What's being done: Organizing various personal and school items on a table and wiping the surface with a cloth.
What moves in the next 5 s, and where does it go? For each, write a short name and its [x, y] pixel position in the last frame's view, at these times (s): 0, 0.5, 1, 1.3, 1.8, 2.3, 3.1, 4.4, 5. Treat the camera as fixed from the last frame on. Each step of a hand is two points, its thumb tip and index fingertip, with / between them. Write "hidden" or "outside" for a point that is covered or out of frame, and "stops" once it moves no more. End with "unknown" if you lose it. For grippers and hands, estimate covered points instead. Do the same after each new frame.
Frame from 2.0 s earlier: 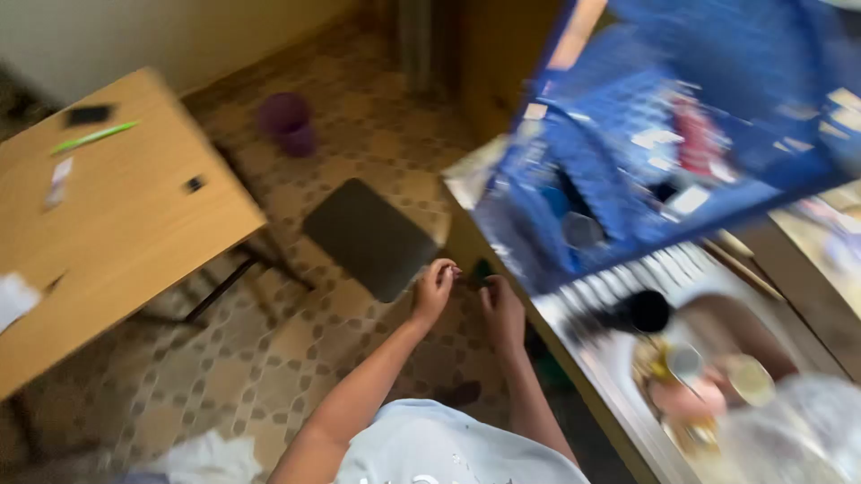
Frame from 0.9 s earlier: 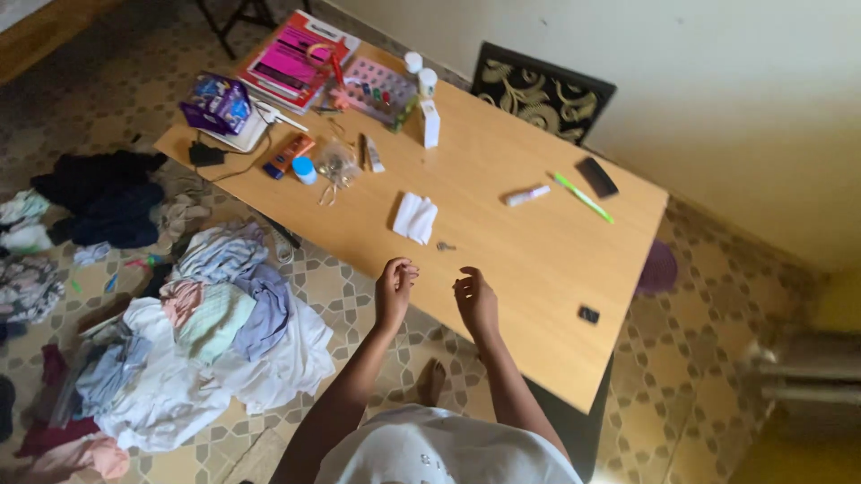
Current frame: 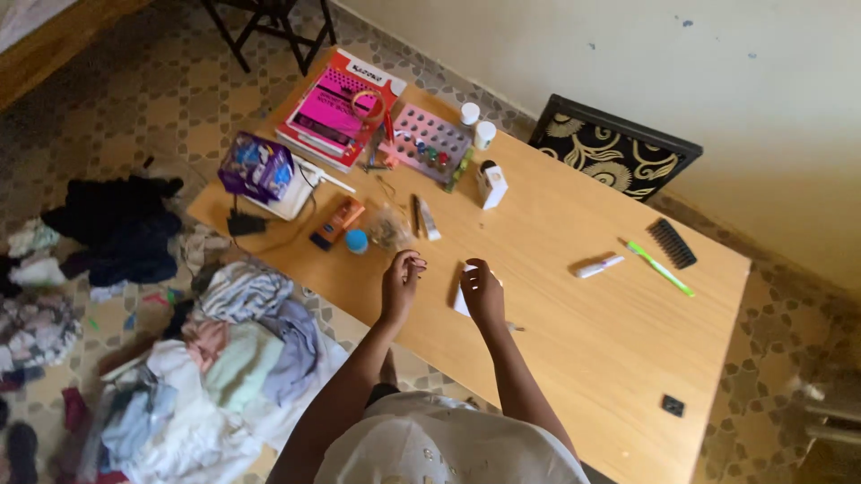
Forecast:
small jar with blue lid: [357, 242] [357, 242] [351, 224] [362, 216] [407, 202] [418, 203] [416, 194] [418, 200] [417, 202]
left hand: [415, 260]/[418, 255] [383, 231]/[384, 226] [368, 244]/[355, 214] [377, 236]/[357, 203] [401, 205]/[423, 222] [417, 200]/[421, 214] [416, 192]/[418, 209] [416, 194]/[423, 210] [418, 197]/[423, 217]
right hand: [463, 274]/[469, 262] [440, 258]/[447, 249] [415, 242]/[418, 229] [374, 248]/[383, 214] [389, 216]/[414, 189] [424, 195]/[432, 208] [413, 214]/[424, 178] [421, 202]/[430, 214] [418, 199]/[430, 212]

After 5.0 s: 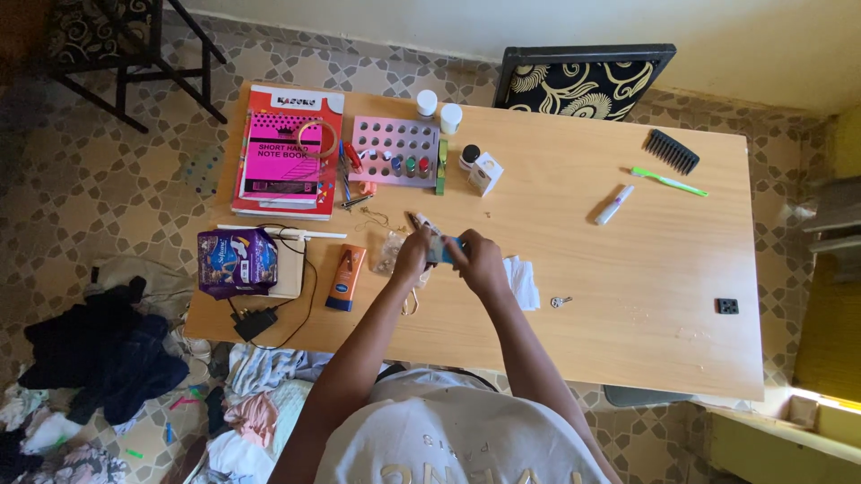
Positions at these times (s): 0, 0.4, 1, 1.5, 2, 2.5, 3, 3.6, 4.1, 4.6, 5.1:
left hand: [427, 227]/[439, 244] [419, 226]/[430, 240] [424, 231]/[435, 246] [420, 225]/[423, 248] [422, 227]/[437, 245] [416, 224]/[433, 235] [417, 222]/[432, 246] [417, 222]/[432, 235] [422, 219]/[437, 238] [420, 219]/[439, 237] [424, 219]/[440, 211]
right hand: [442, 245]/[457, 249] [439, 258]/[447, 235] [443, 270]/[445, 238] [435, 265]/[441, 238] [440, 270]/[437, 240] [438, 260]/[441, 232] [439, 262]/[443, 232] [458, 236]/[451, 241] [447, 256]/[456, 222] [446, 257]/[452, 225] [465, 232]/[449, 227]

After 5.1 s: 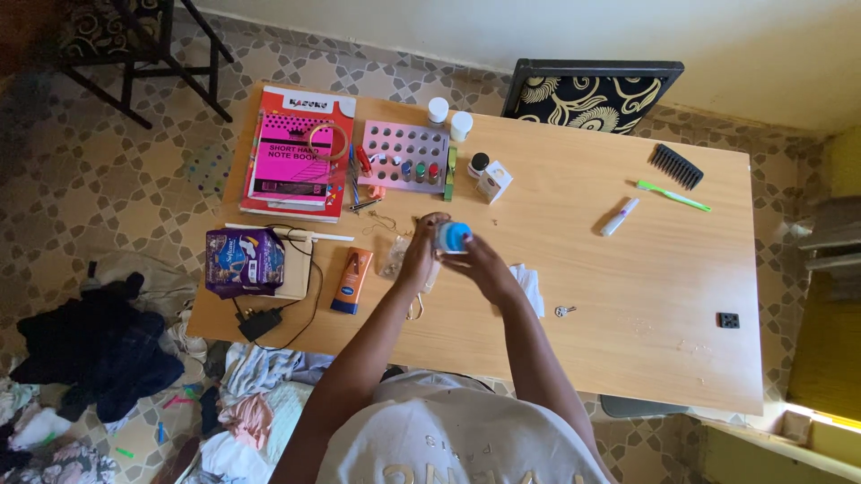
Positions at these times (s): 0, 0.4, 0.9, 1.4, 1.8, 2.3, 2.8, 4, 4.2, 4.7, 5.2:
small jar with blue lid: [452, 238] [441, 240] [439, 244] [419, 249] [423, 234] [414, 122] [382, 103] [386, 120] stops
small white carton: [494, 181] [494, 181] [494, 181] [494, 181] [494, 181] [494, 181] [494, 181] hidden hidden [488, 181] [493, 136]
left hand: [428, 224]/[444, 216] [448, 236]/[444, 223] [432, 228]/[430, 226] [409, 228]/[430, 239] [406, 236]/[413, 239] [390, 229]/[397, 227] [387, 233]/[395, 235] [395, 238]/[402, 238] [400, 240]/[405, 239] [407, 239]/[414, 239] [410, 246]/[415, 246]
right hand: [469, 237]/[453, 232] [438, 262]/[449, 226] [430, 261]/[436, 226] [419, 266]/[427, 220] [419, 252]/[432, 224] [415, 153]/[421, 121] [387, 128]/[382, 96] [467, 160]/[466, 133] [467, 161]/[465, 125] [492, 208]/[504, 179] [500, 159]/[500, 134]

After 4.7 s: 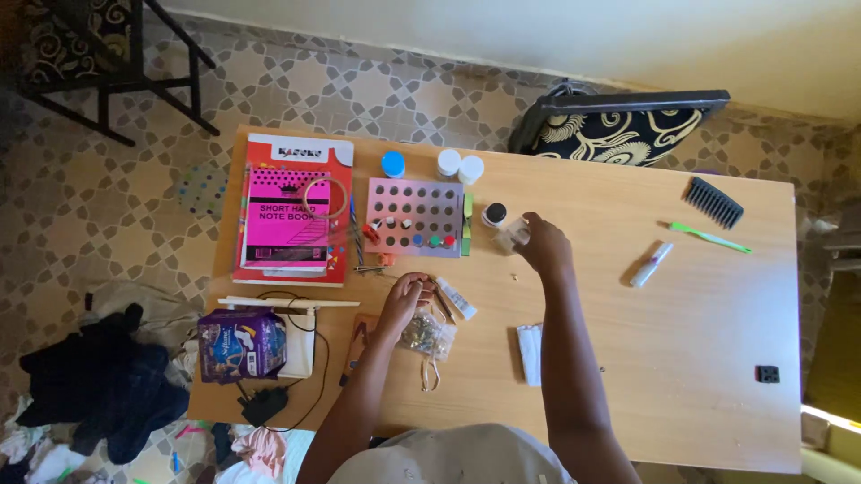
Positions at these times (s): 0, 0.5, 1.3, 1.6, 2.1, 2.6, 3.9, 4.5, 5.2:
small white carton: [513, 235] [519, 186] [525, 193] stops
small white tube and dark pencil: [452, 298] [452, 298] [440, 289] [472, 275] [488, 248] [497, 253] stops
sheer drawstring jewelry pouch: [428, 335] [428, 335] [428, 335] [431, 344] [431, 339] [464, 292] [458, 303] [466, 291] [462, 297]
left hand: [420, 281]/[427, 278] [423, 286]/[428, 283] [417, 303]/[416, 284] [418, 314]/[414, 293] [421, 312]/[422, 306] [439, 281]/[442, 275] [451, 307]/[450, 289] [450, 302]/[448, 267] [455, 297]/[453, 265]
right hand: [514, 251]/[526, 216] [522, 196]/[522, 168] [440, 299]/[447, 287] [473, 286]/[475, 278] [486, 251]/[494, 243] [490, 291]/[485, 282] [513, 319]/[512, 310] [522, 310]/[524, 299] [471, 280]/[469, 266]

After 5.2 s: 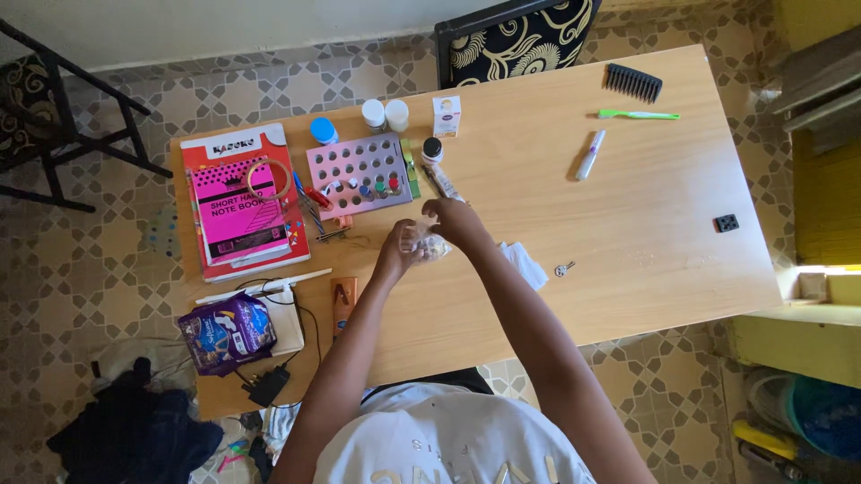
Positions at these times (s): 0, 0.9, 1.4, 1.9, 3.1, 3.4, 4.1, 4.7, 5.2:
sheer drawstring jewelry pouch: [425, 243] [424, 239] [425, 240] [431, 224] [422, 233] [421, 235] [417, 228] [428, 227] [451, 208]
left hand: [425, 252]/[415, 223] [406, 228]/[412, 213] [412, 229]/[413, 225] [421, 220]/[421, 214] [403, 234]/[405, 228] [403, 234]/[405, 227] [405, 226]/[407, 219] [408, 225]/[409, 212] [390, 210]/[390, 206]
right hand: [431, 227]/[426, 215] [480, 204]/[478, 200] [461, 200]/[465, 201] [436, 207]/[433, 204] [444, 216]/[448, 222] [432, 215]/[436, 213] [423, 230]/[424, 230] [447, 235]/[449, 232] [506, 208]/[502, 209]

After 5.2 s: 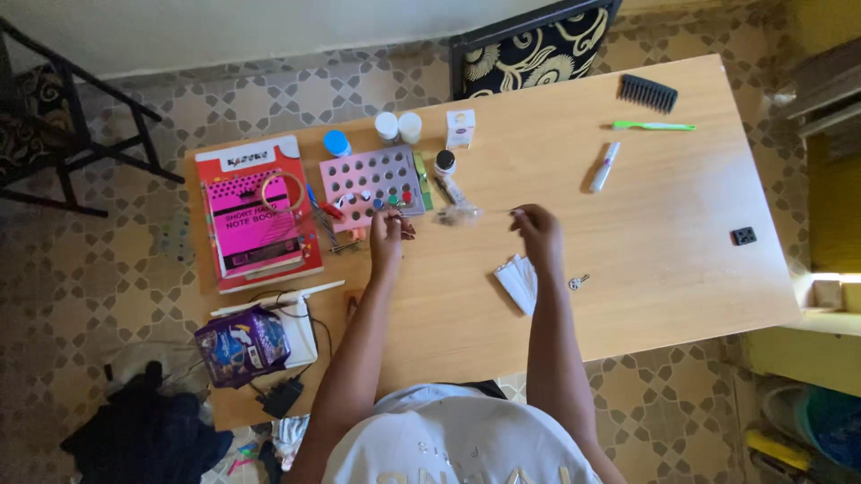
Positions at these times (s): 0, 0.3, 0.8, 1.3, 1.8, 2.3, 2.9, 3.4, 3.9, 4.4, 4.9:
sheer drawstring jewelry pouch: [459, 215] [470, 224] [437, 218] stops
thin gold chain: [367, 249] [367, 249] [367, 249] [382, 232] [375, 242] [384, 223] [381, 235] [381, 235] [381, 235] [381, 235] hidden
orange lotion tube with blue cap: [352, 305] [352, 305] [352, 305] [352, 305] [352, 305] [352, 305] [358, 306] [378, 268] [394, 256] [389, 253] [360, 266]
folded white cloth: [518, 282] [518, 282] [518, 282] [518, 282] [518, 282] [518, 282] [518, 282] [518, 282] [518, 282] [515, 256] [383, 244]
left hand: [397, 217]/[397, 213] [388, 216]/[390, 214] [355, 229]/[356, 222] [315, 261]/[311, 252] [330, 264]/[327, 258] [340, 263]/[332, 255] [371, 285]/[345, 281] [376, 262]/[383, 266] [407, 254]/[398, 245] [404, 261]/[385, 238] [398, 266]/[373, 234]
right hand: [514, 215]/[510, 216] [516, 206]/[512, 206] [485, 219]/[491, 200] [364, 254]/[362, 249] [376, 251]/[378, 251] [400, 226]/[396, 215] [381, 279]/[385, 250] [392, 265]/[391, 248] [408, 264]/[406, 238] [507, 259]/[513, 259] [401, 264]/[401, 254]

